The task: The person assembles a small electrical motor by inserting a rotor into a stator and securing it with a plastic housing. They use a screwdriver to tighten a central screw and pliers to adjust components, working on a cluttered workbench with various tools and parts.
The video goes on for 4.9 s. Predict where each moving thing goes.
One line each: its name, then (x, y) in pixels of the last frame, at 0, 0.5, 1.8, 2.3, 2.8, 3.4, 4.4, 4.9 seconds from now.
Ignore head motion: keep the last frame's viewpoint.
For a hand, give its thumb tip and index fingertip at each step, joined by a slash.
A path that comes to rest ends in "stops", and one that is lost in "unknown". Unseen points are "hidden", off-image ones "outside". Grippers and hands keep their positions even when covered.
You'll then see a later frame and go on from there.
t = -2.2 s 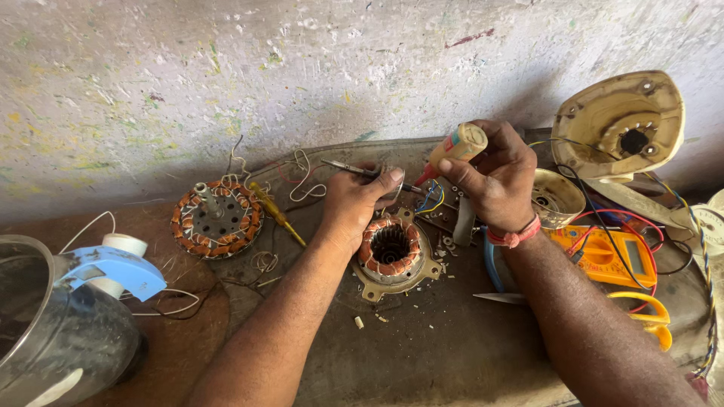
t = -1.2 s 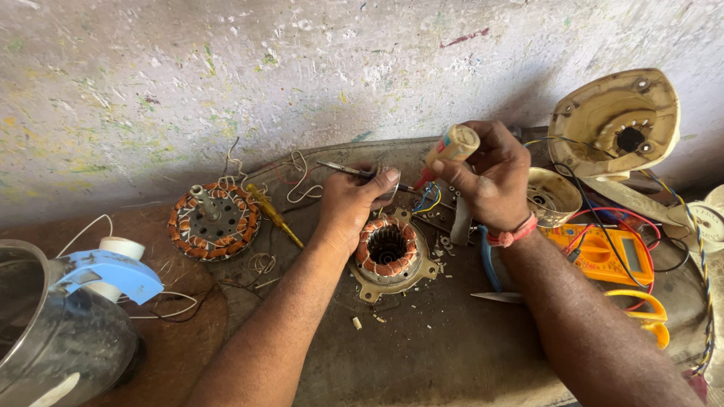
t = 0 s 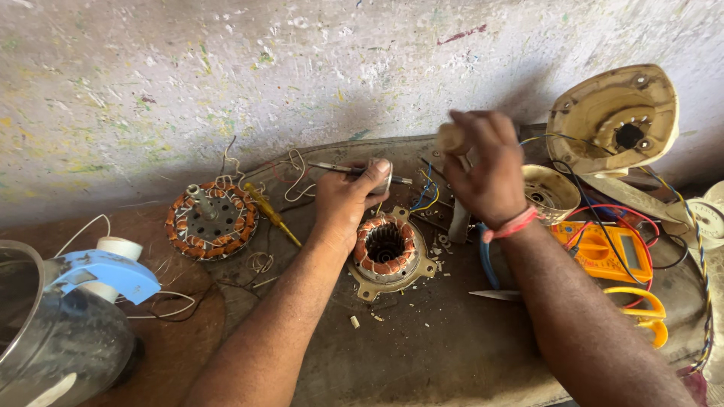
small oil bottle with red nozzle: (451, 139) hidden (467, 161) stops
left hand: (382, 168)/(379, 166) (368, 160)/(366, 166) (374, 162)/(368, 167) stops
right hand: (454, 153)/(454, 116) (439, 178)/(429, 165) (418, 199)/(409, 187) (423, 204)/(409, 202) (424, 172)/(425, 168) (413, 184)/(419, 183) (405, 187)/(406, 174) (400, 188)/(409, 176)

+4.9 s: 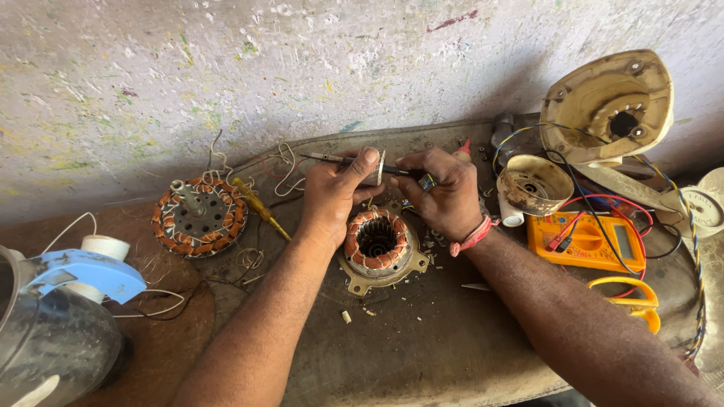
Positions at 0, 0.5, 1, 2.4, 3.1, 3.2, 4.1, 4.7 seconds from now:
metal rotor with shaft: (372, 167) (368, 167) (392, 192) (417, 116) (424, 112) (425, 112) (390, 166) (380, 171)
copper-wound stator in flanged housing: (378, 243) (378, 243) (378, 243) (396, 250) (388, 228) (376, 199) (346, 169) (351, 170)
left hand: (369, 156)/(374, 161) (358, 139)/(370, 163) (406, 158)/(407, 178) (392, 205)/(370, 216) (381, 182)/(375, 187) (359, 158)/(355, 160) (327, 142)/(311, 146) (339, 143)/(316, 144)
right hand: (393, 180)/(403, 167) (424, 152)/(421, 139) (410, 175)/(389, 144) (445, 146)/(433, 149) (455, 141)/(444, 151) (458, 137)/(450, 148) (432, 168)/(436, 167) (420, 174)/(428, 178)

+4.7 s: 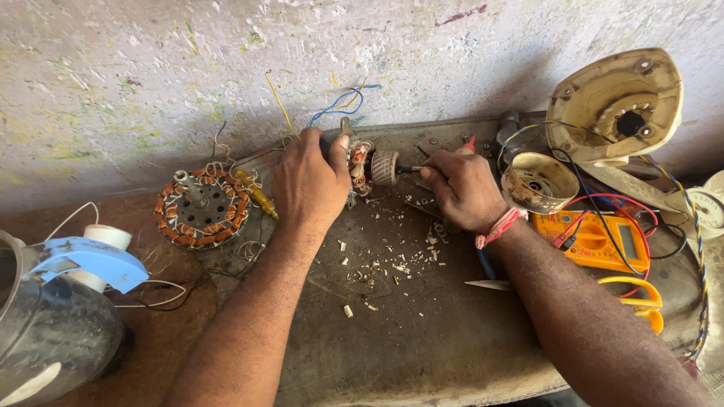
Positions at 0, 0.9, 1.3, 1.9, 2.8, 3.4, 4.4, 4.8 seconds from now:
right hand: (426, 172)/(434, 175) (413, 178)/(418, 182) (408, 180)/(411, 187) (400, 182)/(409, 190) (396, 187)/(402, 186) (390, 186)/(400, 186) (406, 189)/(413, 182) (396, 176)/(415, 190)

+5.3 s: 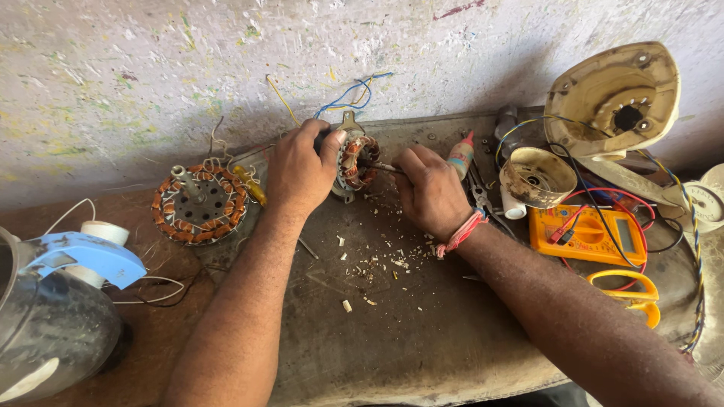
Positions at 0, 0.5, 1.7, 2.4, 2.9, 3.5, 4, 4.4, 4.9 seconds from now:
metal rotor with shaft: (373, 164) (368, 166) (343, 161) (375, 164) (375, 164) (376, 165) (369, 151) (394, 177) (390, 181)
copper-wound stator in flanged housing: (353, 159) (348, 160) (337, 158) (356, 161) (356, 160) (357, 160) (359, 154) (380, 183) (377, 188)
left hand: (342, 133)/(327, 132) (330, 132)/(323, 129) (305, 121)/(314, 128) (340, 132)/(331, 128) (339, 130)/(327, 126) (341, 130)/(327, 126) (325, 121)/(332, 135) (355, 146)/(359, 161) (354, 149)/(363, 157)
right hand: (397, 175)/(402, 169) (383, 178)/(402, 178) (373, 191)/(384, 165) (399, 169)/(412, 173) (398, 174)/(413, 174) (396, 158)/(409, 174) (405, 160)/(413, 119) (412, 174)/(405, 162) (400, 187)/(396, 161)

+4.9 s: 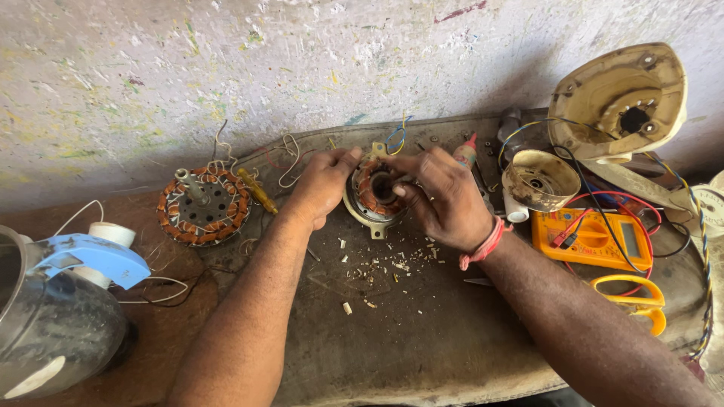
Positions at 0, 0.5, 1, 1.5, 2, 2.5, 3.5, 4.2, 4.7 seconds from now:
metal rotor with shaft: (388, 184) (388, 187) (388, 186) (344, 131) (362, 138) (331, 123) (374, 146) (372, 163) (382, 159)
copper-wound stator in flanged housing: (378, 190) (381, 189) (381, 189) (359, 156) (376, 171) (364, 149) (384, 154) (375, 163) (381, 162)
left hand: (355, 152)/(364, 159) (360, 152)/(366, 167) (358, 151)/(366, 164) (319, 144)/(347, 142) (343, 152)/(374, 161) (326, 143)/(351, 127) (335, 134)/(359, 135) (326, 134)/(350, 134) (333, 134)/(371, 138)
right hand: (399, 190)/(394, 164) (406, 186)/(401, 169) (398, 176)/(408, 169) (404, 202)/(414, 128) (397, 220)/(394, 140) (406, 190)/(428, 124) (425, 155)/(396, 152) (427, 157)/(403, 165) (430, 151)/(405, 156)

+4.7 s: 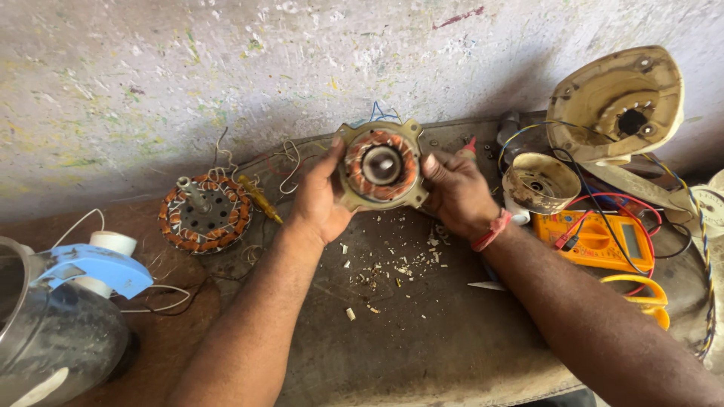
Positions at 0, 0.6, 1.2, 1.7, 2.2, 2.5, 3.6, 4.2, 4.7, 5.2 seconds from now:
metal rotor with shaft: (382, 165) (382, 167) (397, 176) (400, 180) (398, 180) (349, 146) (374, 211) (349, 208) stops
copper-wound stator in flanged housing: (381, 167) (377, 175) (386, 184) (390, 187) (388, 189) (347, 156) (367, 218) (350, 216) stops
round cream motor end cover: (541, 183) (541, 183) (541, 183) (541, 183) (541, 183) (541, 183) (541, 183) (541, 183) (541, 183) (458, 159)
left hand: (334, 141)/(371, 144) (339, 148)/(355, 150) (357, 154)/(370, 157) (365, 154)/(382, 161) (364, 150)/(382, 158) (305, 125)/(339, 133) (360, 170)/(362, 188) (322, 154)/(314, 172) (306, 141)/(301, 154) (321, 134)/(321, 135)
right hand: (431, 156)/(406, 162) (428, 163)/(433, 131) (411, 178)/(402, 167) (405, 196)/(419, 156) (401, 182)/(413, 169) (421, 163)/(422, 147) (413, 197)/(406, 188) (509, 222)/(512, 202) (460, 168)/(460, 144) (473, 199)/(472, 193)

